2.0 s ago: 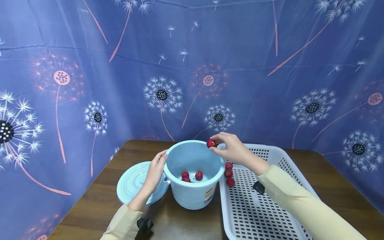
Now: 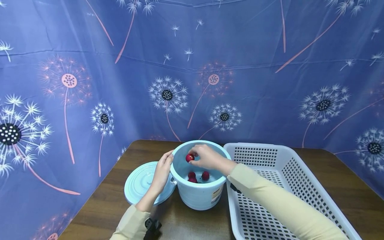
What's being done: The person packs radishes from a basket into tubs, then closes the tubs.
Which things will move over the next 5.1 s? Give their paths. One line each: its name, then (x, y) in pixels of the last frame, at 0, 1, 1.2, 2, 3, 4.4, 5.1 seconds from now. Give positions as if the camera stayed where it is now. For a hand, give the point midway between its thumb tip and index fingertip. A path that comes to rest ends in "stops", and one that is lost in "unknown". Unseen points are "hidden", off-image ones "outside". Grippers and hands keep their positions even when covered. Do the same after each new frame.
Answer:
red radish: (190, 158) (193, 162) (192, 165) (198, 178) stops
right hand: (192, 160) (195, 165) (194, 163) (194, 162) (198, 151) (237, 154) (241, 167)

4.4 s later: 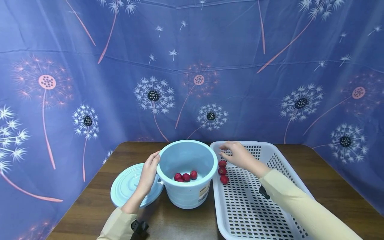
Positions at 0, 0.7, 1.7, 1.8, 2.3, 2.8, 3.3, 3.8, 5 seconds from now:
red radish: (224, 179) (224, 179) (224, 179) (224, 179) (224, 180) (224, 181) (225, 178) (226, 173) (226, 154)
right hand: (223, 152) (227, 164) (227, 179) (228, 180) (227, 184) (228, 185) (228, 182) (229, 178) (231, 156)

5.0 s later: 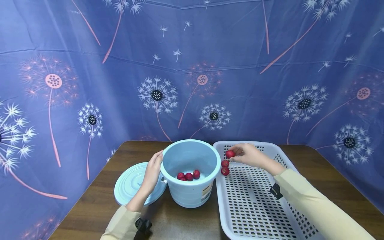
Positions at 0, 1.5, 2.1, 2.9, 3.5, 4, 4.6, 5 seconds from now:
red radish: (230, 154) (202, 140) (189, 145) (182, 152) (182, 160) (184, 162) (176, 177) (176, 177)
right hand: (234, 156) (205, 141) (191, 147) (184, 156) (184, 164) stops

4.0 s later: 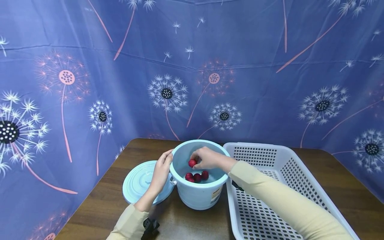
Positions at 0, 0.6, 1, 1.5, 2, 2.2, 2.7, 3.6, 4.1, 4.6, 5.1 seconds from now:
red radish: (193, 163) (184, 178) stops
right hand: (195, 166) (196, 164) (196, 165) (195, 163) (194, 156) (197, 152) (211, 146) (236, 149) (238, 157) (238, 168) (239, 175)

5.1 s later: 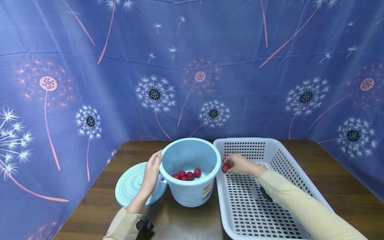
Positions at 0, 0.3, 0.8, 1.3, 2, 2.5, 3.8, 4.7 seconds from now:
red radish: (226, 168) (225, 168) (226, 169) (227, 169) (227, 159) (225, 155) (215, 137) (192, 143)
right hand: (230, 170) (230, 172) (230, 171) (231, 172) (231, 163) (229, 157) (218, 138) (196, 145)

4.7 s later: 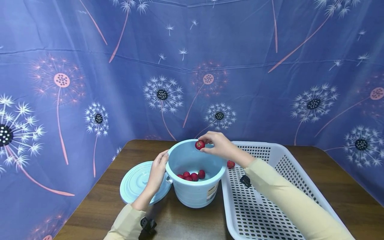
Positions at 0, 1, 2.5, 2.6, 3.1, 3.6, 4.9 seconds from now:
red radish: (200, 145) (186, 156) (189, 162) (189, 161) (185, 175) stops
right hand: (203, 146) (188, 157) (192, 164) (191, 163) (192, 163) (191, 164) (192, 153)

